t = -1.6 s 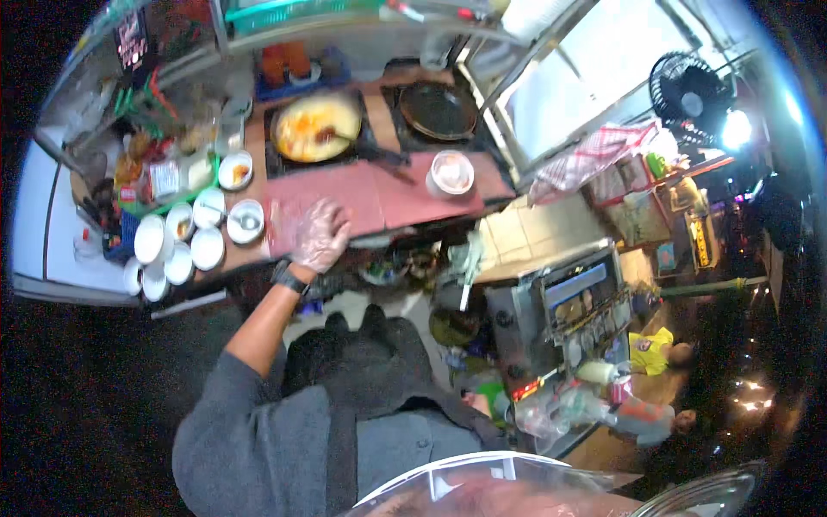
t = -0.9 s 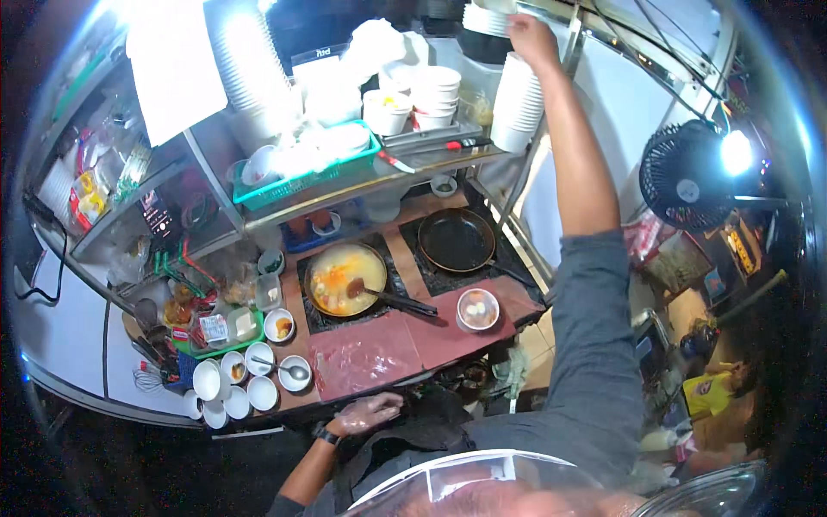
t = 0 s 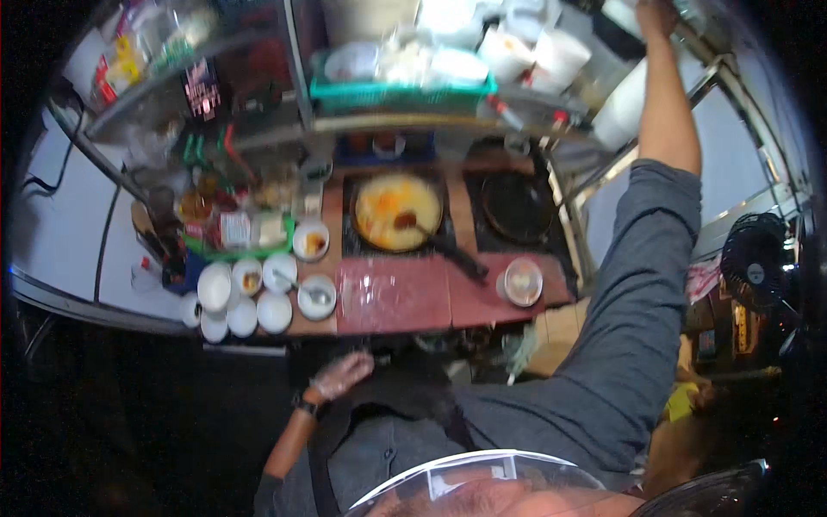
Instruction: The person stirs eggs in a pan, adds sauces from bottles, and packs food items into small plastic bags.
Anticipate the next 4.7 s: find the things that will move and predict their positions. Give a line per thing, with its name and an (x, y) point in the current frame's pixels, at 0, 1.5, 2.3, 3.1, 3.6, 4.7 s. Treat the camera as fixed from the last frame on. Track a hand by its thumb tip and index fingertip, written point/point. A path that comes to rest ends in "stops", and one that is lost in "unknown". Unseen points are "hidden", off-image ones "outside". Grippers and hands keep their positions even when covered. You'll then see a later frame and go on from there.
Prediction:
empty white paper bowl: (624, 16) hidden hidden (391, 296) stops
red tape strip: (231, 149) (231, 149) (222, 133) (489, 283) (519, 276) hidden
left hand: (368, 369)/(370, 362) (262, 356)/(286, 353) (270, 349)/(291, 351) (472, 256)/(467, 243) (508, 244)/(504, 234) (536, 336)/(529, 322)
right hand: outside (253, 198)/(260, 184) (229, 123)/(228, 126) (505, 302)/(504, 303) (534, 303)/(529, 309) (332, 238)/(329, 211)

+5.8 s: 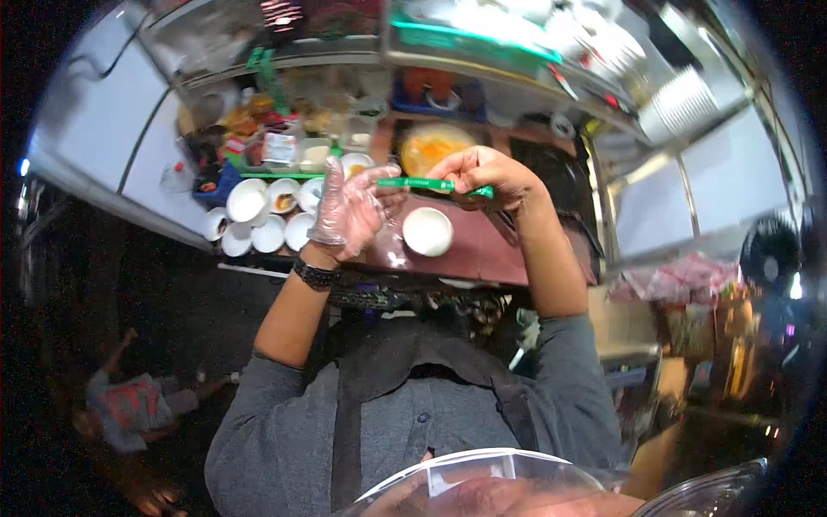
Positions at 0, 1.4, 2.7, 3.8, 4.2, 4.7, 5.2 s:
green tape strip: (433, 186) (544, 244) stops
clear plastic bag: hidden hidden hidden (415, 139) (471, 171) (510, 240) (533, 253)
left hand: (328, 159)/(393, 172) (536, 265)/(535, 246) (404, 225)/(412, 220) (411, 165)/(414, 165) (460, 181)/(460, 126) (478, 203)/(497, 173) (518, 230)/(535, 209)
right hand: (459, 186)/(428, 184) (558, 237)/(557, 223) outside (428, 53)/(423, 31) (480, 207)/(487, 174) (538, 264)/(530, 246) (549, 267)/(547, 247)

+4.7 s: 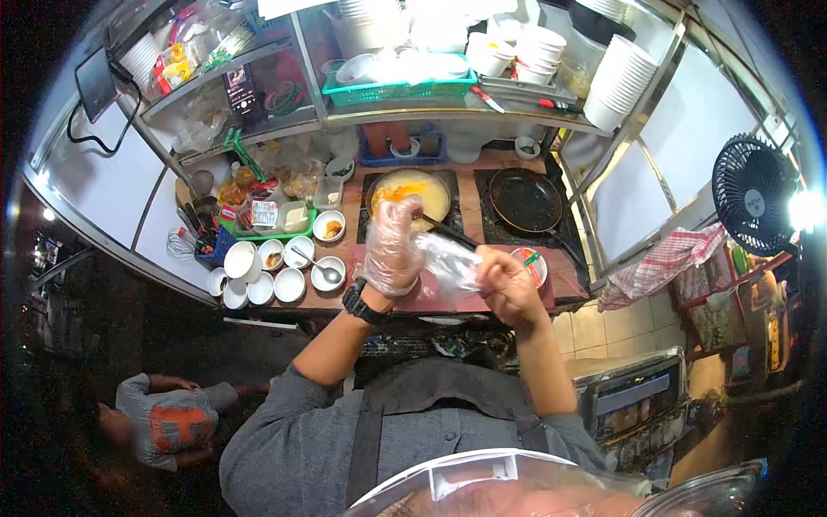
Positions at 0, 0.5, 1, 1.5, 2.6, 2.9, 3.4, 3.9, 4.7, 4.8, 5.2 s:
lidded food cup: (529, 266) (529, 266) (529, 266) (521, 268) (542, 296) (541, 288) (520, 280) stops
red tape strip: (531, 264) (531, 264) (531, 264) (531, 264) (547, 293) (546, 286) (522, 280) (522, 281) (522, 281) (522, 281) hidden
green tape strip: (530, 260) (530, 260) (530, 260) (530, 260) (560, 286) (567, 277) (545, 266) (569, 259) stops
clear plastic bag: (447, 264) (489, 275) (495, 292) (490, 292) (544, 247) (524, 290) (508, 285) (508, 286) (518, 287) (519, 285) (528, 274)
left hand: (418, 236)/(424, 203) (459, 253)/(479, 231) (482, 301)/(491, 286) (474, 289)/(484, 276) (522, 252)/(529, 241) (515, 290)/(525, 273) (486, 283)/(490, 276) (495, 291)/(489, 276) (497, 286)/(489, 271) (503, 288)/(498, 270) (522, 278)/(521, 256)
right hand: (476, 281)/(468, 266) (510, 287)/(507, 268) (516, 301)/(514, 283) (496, 307)/(503, 289) (520, 311)/(569, 291) (521, 305)/(565, 282) (529, 299)/(552, 275) (542, 289)/(547, 276) (530, 298)/(540, 277) (528, 301)/(541, 276) (528, 284)/(529, 269)

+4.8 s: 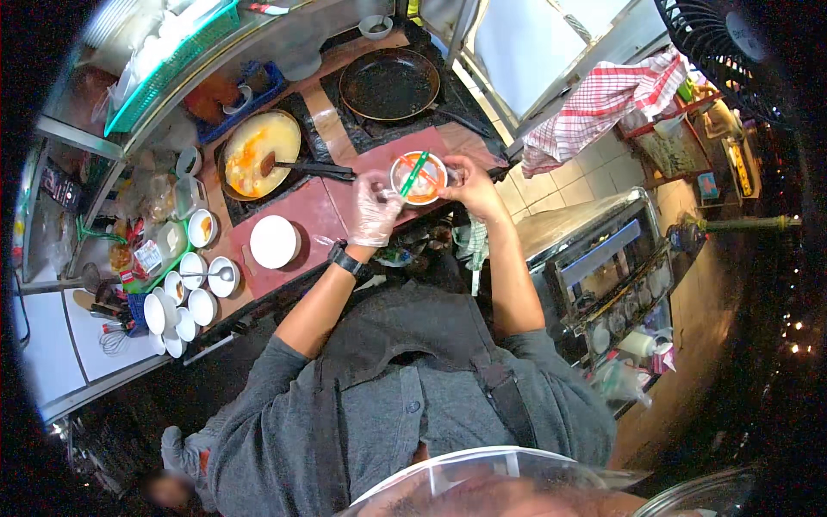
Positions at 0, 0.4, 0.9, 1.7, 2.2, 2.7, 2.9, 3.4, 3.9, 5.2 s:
clear plastic bag: (417, 185) (418, 172) (429, 171) (425, 174) (429, 174) (425, 169) (415, 174) (408, 170) (422, 167) (430, 165)
left hand: (399, 196)/(384, 179) (412, 179)/(401, 155) (426, 170)/(414, 139) (398, 179)/(375, 138) (428, 181)/(429, 152) (427, 180)/(425, 147) (423, 183)/(420, 149) (426, 179)/(415, 149) (426, 171)/(412, 157) (412, 174)/(414, 155)
right hand: (438, 195)/(445, 160) (427, 180)/(421, 162) (438, 164)/(436, 150) (446, 157)/(440, 136) (432, 155)/(430, 151) (424, 161)/(427, 161) (426, 156)/(433, 160) (423, 155)/(422, 153) (429, 138)/(431, 140) (438, 156)/(437, 129)

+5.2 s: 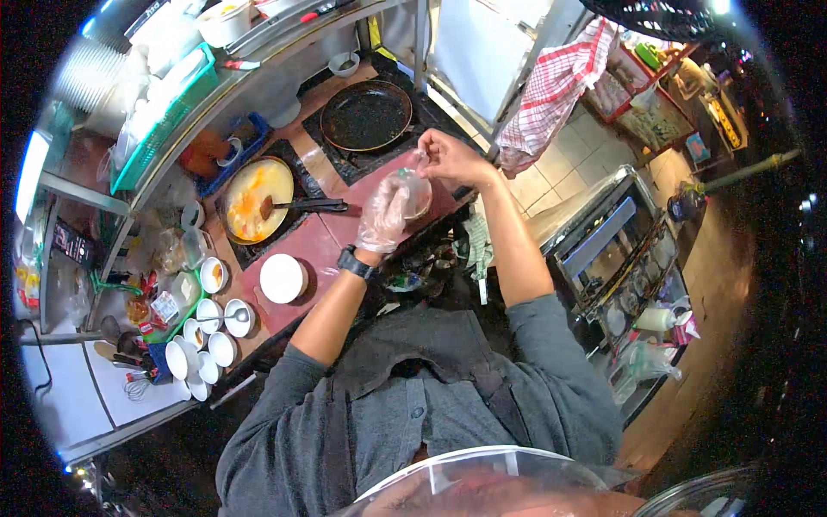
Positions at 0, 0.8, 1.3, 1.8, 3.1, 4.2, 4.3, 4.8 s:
clear plastic bag: (412, 184) (406, 185) (410, 191) (410, 191) (393, 199) stops
left hand: (399, 195)/(398, 178) (405, 193)/(385, 177) (401, 192)/(399, 183) (403, 206)/(400, 202) (92, 334)/(84, 336) unknown
right hand: (420, 174)/(414, 150) (396, 171)/(403, 163) (412, 189)/(411, 185) (413, 174)/(402, 169) unknown

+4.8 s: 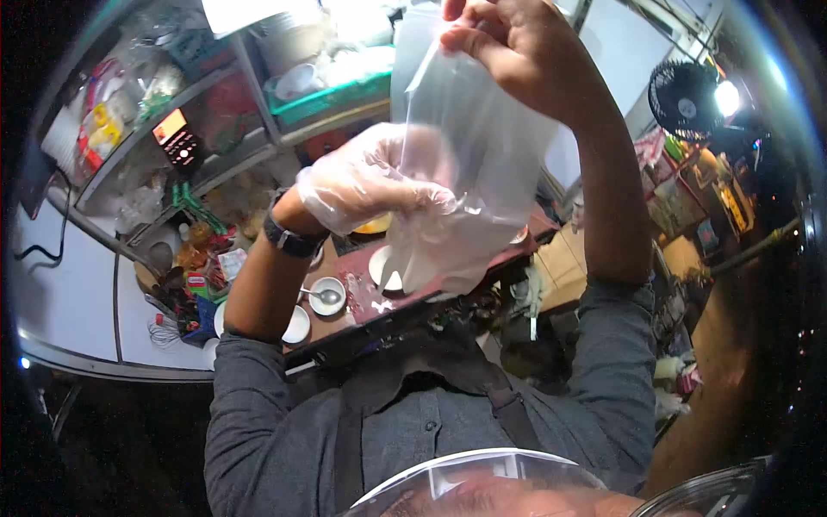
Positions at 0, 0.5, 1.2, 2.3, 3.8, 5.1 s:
lidded food cup: (519, 235) (519, 235) (519, 235) (519, 235) (519, 235) (498, 230)
clear plastic bag: (463, 162) (424, 158) (263, 262) (273, 300) (305, 258) (514, 290)
left hand: (445, 189)/(450, 160) (417, 175)/(427, 144) (228, 273)/(211, 264) (238, 317)/(232, 309) (256, 276)/(254, 263) (490, 296)/(506, 270)
right hand: (458, 39)/(453, 11) (472, 197)/(476, 174) (296, 244)/(278, 219) (186, 181)/(186, 141) (343, 229)/(319, 203) (509, 243)/(486, 216)

